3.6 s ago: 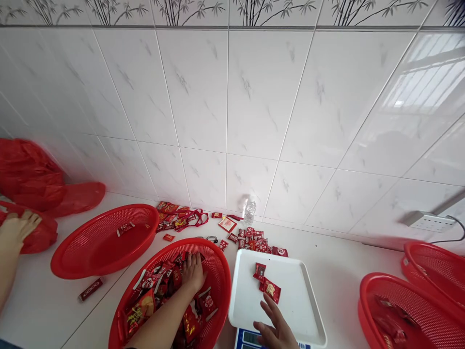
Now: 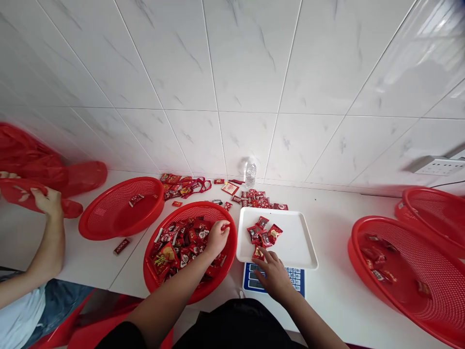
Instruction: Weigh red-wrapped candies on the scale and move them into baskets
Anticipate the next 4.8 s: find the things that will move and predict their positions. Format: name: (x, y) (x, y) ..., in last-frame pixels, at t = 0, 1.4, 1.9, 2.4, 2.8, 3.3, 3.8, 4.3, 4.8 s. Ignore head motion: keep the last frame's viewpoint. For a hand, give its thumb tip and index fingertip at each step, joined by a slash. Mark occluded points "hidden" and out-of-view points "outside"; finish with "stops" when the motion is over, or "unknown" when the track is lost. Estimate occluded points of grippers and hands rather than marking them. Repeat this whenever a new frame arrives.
bunch of red-wrapped candies: (264, 237) (264, 238) (258, 244) stops
left hand: (228, 227)/(230, 223) (257, 250)/(258, 232) (255, 252)/(252, 231) (216, 242)/(210, 233) (217, 242)/(215, 237) (209, 239)/(209, 228) (210, 242)/(213, 233) (246, 231)/(247, 223) (256, 243)/(258, 229)
right hand: (259, 270)/(252, 260) (270, 261)/(267, 249) (255, 235)/(255, 223) (272, 263)/(271, 248) (272, 270)/(269, 256) (271, 270)/(268, 257) (269, 272)/(265, 259) (270, 269)/(266, 258) (272, 269)/(269, 257)

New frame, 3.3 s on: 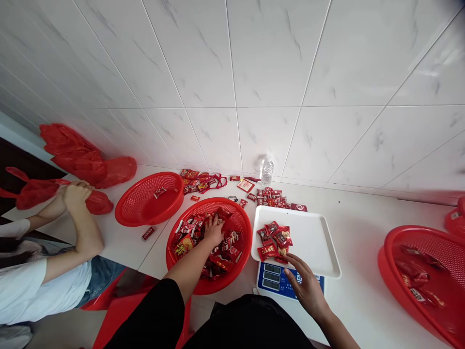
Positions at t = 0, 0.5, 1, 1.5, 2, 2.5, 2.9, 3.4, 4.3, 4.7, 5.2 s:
bunch of red-wrapped candies: (275, 241) (275, 241) (275, 241) (275, 241) (278, 238) (279, 240) (280, 242) (281, 239) (261, 239) (232, 237) (156, 204)
left hand: (224, 232)/(224, 222) (225, 235)/(228, 227) (261, 229)/(262, 220) (271, 241)/(274, 228) (272, 252)/(275, 234) (276, 264)/(277, 228) (274, 259)/(279, 225) (283, 251)/(285, 233) (258, 233)/(263, 228) (224, 234)/(229, 233) (152, 202)/(154, 200)
right hand: (287, 270)/(284, 257) (285, 272)/(281, 258) (286, 269)/(282, 257) (288, 270)/(285, 257) (283, 263)/(279, 251) (287, 262)/(283, 249) (284, 251)/(285, 231) (285, 246)/(283, 230) (262, 247)/(258, 229) (238, 260)/(234, 240) (242, 278)/(241, 261)

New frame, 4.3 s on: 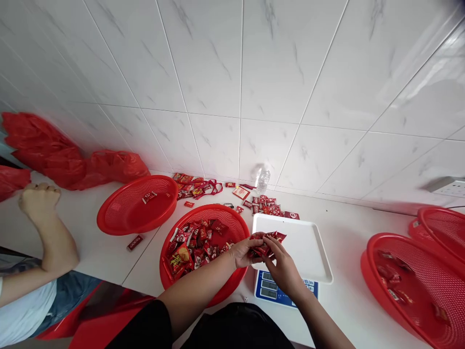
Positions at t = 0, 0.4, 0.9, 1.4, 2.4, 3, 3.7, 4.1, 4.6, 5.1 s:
bunch of red-wrapped candies: (264, 247) (235, 246) (151, 211) (152, 206) (157, 207) stops
bunch of red-wrapped candies: hidden hidden hidden hidden hidden hidden (267, 241) (276, 248) (271, 249) (271, 249)
left hand: (263, 241)/(266, 235) (228, 242)/(232, 241) (147, 208)/(150, 205) (150, 199)/(153, 200) (227, 249)/(227, 243) (237, 255)/(233, 246) (273, 239)/(267, 234) (270, 248)/(273, 245) (223, 258)/(222, 245) (227, 244)/(228, 243)
right hand: (267, 255)/(262, 237) (246, 269)/(242, 248) (249, 287)/(247, 270) (252, 294)/(250, 277) (285, 285)/(277, 271) (286, 286)/(279, 272) (289, 287)/(280, 272) (287, 283)/(279, 268) (283, 288)/(277, 272) (285, 290)/(277, 274)

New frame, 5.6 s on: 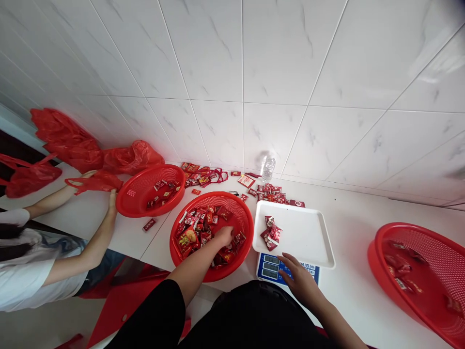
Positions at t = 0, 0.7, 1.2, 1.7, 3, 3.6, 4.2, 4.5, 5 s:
left hand: (233, 238)/(233, 236) (269, 220)/(269, 219) (233, 230)/(232, 226) unknown
right hand: (283, 271)/(277, 257) (284, 269)/(278, 256) (285, 271)/(279, 257) (283, 271)/(277, 258) (283, 276)/(277, 261) (284, 277)/(277, 263) (283, 276)/(277, 261) (284, 269)/(278, 255) (275, 252)/(270, 240)

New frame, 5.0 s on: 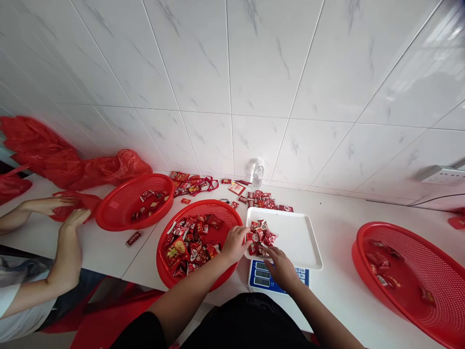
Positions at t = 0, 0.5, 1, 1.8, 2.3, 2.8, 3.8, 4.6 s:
bunch of red-wrapped candies: (260, 238) (258, 236) (262, 234) (277, 255) (268, 258) (269, 253) (279, 257) (405, 275)
left hand: (249, 241)/(251, 231) (222, 251)/(222, 243) (230, 244)/(233, 238) (260, 226)/(263, 225) (263, 239)/(262, 240) (260, 235)/(260, 237) (267, 229)/(272, 227) (225, 260)/(219, 241)
right hand: (267, 260)/(261, 248) (250, 249)/(250, 232) (261, 236)/(259, 231) (278, 241)/(275, 243) (268, 247)/(264, 247) (277, 239)/(272, 238) (287, 241)/(278, 239) (409, 262)/(391, 254)

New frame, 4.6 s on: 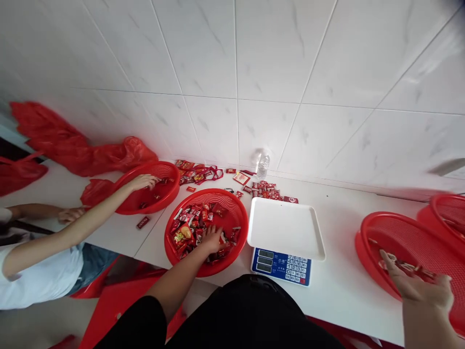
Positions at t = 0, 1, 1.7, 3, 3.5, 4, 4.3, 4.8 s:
red and yellow snack packets: hidden (261, 221) (270, 224) stops
handful of red-wrapped candies: hidden hidden hidden (235, 238) (234, 235) (253, 220) (263, 218) (260, 223)
left hand: (228, 245)/(222, 228) (253, 213)/(251, 209) (225, 218)/(219, 206) (243, 223)/(243, 234) (245, 233)/(243, 230) (258, 217)/(258, 214) (271, 213)/(267, 208) (253, 213)/(257, 213)
right hand: (413, 256)/(395, 248) (297, 245)/(290, 239) (288, 250)/(284, 243) (283, 249)/(278, 244) (282, 248)/(277, 244) (282, 249)/(277, 244) (286, 251)/(280, 247) (267, 249)/(263, 235)

